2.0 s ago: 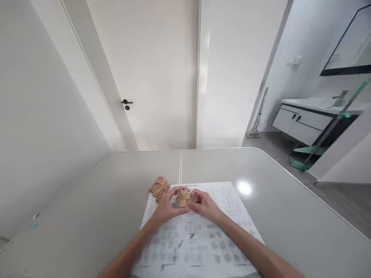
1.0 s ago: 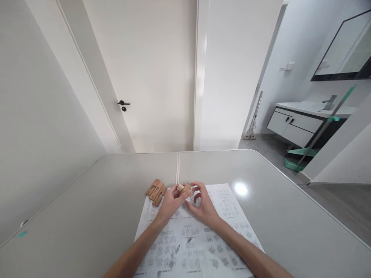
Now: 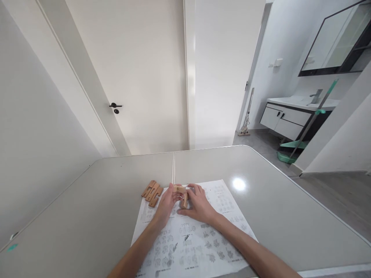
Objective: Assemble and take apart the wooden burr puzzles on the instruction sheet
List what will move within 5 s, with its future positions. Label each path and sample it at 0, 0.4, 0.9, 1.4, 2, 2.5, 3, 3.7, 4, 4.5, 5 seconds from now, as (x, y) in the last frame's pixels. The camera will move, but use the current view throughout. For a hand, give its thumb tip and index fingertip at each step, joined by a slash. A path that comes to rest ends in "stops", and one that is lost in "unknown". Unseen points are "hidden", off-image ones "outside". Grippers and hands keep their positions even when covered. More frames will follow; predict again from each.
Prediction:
light notched wooden block: (185, 201) (186, 204) (186, 204) (186, 204) (186, 204) (187, 203) (188, 202) (164, 198) stops
light notched wooden block: (181, 189) (182, 190) (182, 185) (190, 178) (192, 202) (192, 203) (193, 202) (169, 198) stops
light notched wooden block: (177, 190) (179, 193) (182, 192) (179, 192) (181, 202) (183, 203) (183, 203) (160, 199) stops
left hand: (171, 184)/(182, 187) (175, 185)/(184, 187) (186, 194)/(184, 185) (184, 199)/(180, 185) (188, 215)/(185, 196) (195, 214)/(191, 191) (195, 214)/(191, 191) (169, 207)/(169, 189) (169, 210)/(169, 191) (165, 202)/(164, 187) (160, 190)/(161, 186)
right hand: (179, 213)/(183, 194) (185, 196)/(182, 190) (190, 184)/(187, 190) (198, 177)/(196, 185) (192, 188)/(196, 198) (190, 190)/(190, 195) (193, 187)/(192, 195) (191, 191)/(190, 193) stops

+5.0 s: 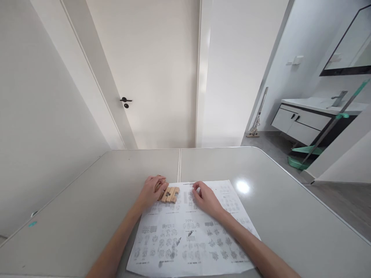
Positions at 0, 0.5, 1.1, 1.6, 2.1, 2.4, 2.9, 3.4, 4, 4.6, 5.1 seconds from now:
brown slotted wooden slat: (160, 190) (160, 190) (160, 190) (160, 190) (159, 190) (159, 190) (158, 189) (156, 189) (156, 189) (154, 190) (153, 187)
left hand: (166, 184)/(167, 180) (178, 203)/(179, 189) (173, 199)/(174, 183) (157, 182)/(156, 177) (160, 188)/(156, 177) (158, 188)/(154, 179) (154, 188)/(154, 182) (155, 187)/(153, 181) (155, 189)/(151, 185) (151, 190)/(150, 187) (151, 190)/(147, 187)

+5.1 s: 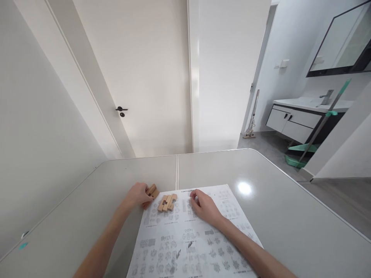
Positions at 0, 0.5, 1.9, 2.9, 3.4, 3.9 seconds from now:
brown slotted wooden slat: (150, 191) (149, 188) (189, 192) (197, 200) (197, 199) (194, 194)
brown slotted wooden slat: (152, 194) (150, 188) (196, 193) (198, 213) stops
brown slotted wooden slat: (152, 198) (153, 189) (202, 192) (207, 188) stops
left hand: (150, 200)/(145, 197) (153, 186)/(156, 190) (193, 189)/(198, 191) (200, 201)/(197, 207) (199, 200)/(195, 207) (196, 194)/(195, 201)
right hand: (194, 199)/(192, 199) (192, 198)/(191, 199) (200, 182)/(196, 188) (206, 178)/(203, 185) stops

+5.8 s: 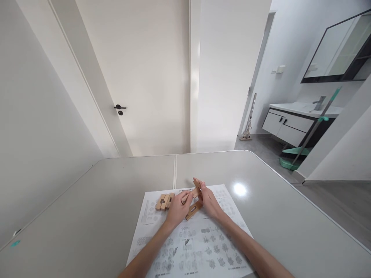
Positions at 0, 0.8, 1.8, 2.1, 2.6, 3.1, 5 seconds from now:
brown slotted wooden slat: (190, 195) (187, 190) stops
brown slotted wooden slat: (194, 210) (194, 210) (194, 210) (194, 210) (194, 210) (194, 210) (199, 183)
brown slotted wooden slat: hidden (194, 185) (193, 184) (194, 181) (199, 178) (204, 175) (196, 196)
left hand: (194, 193)/(196, 197) (187, 188)/(188, 195) (186, 189)/(188, 195) (187, 188)/(190, 195) (188, 188)/(191, 193) (187, 191)/(192, 196) (189, 192)/(192, 195)

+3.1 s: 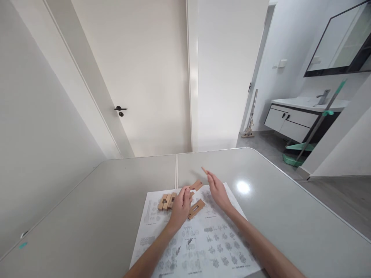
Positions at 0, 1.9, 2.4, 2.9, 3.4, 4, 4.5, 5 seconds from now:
brown slotted wooden slat: (194, 187) (192, 189) (191, 191) (191, 192) (191, 192) (191, 191) (189, 187) (183, 184)
brown slotted wooden slat: (196, 209) (199, 182) (197, 185) (197, 185) (195, 187) (193, 190) (189, 186) (184, 181)
brown slotted wooden slat: (206, 174) (199, 196) (199, 196) (199, 196) (199, 196) (199, 196) (199, 196) (194, 195)
left hand: (190, 190)/(195, 195) (191, 191)/(194, 194) (192, 192)/(194, 194) (193, 192)/(196, 197) (193, 193)/(197, 197) (193, 193)/(194, 200) (188, 187)/(189, 196) (184, 184)/(188, 186)
right hand: (211, 176)/(206, 171) (203, 179)/(203, 191) (198, 187)/(191, 179) (198, 190)/(191, 179) (196, 196)/(190, 181) (197, 197)/(189, 184) (195, 198)/(193, 178) (198, 197)/(199, 197)

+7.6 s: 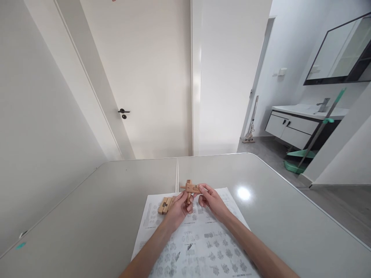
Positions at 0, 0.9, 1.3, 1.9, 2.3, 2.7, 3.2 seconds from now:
left hand: (188, 191)/(191, 197) (191, 194)/(193, 185) stops

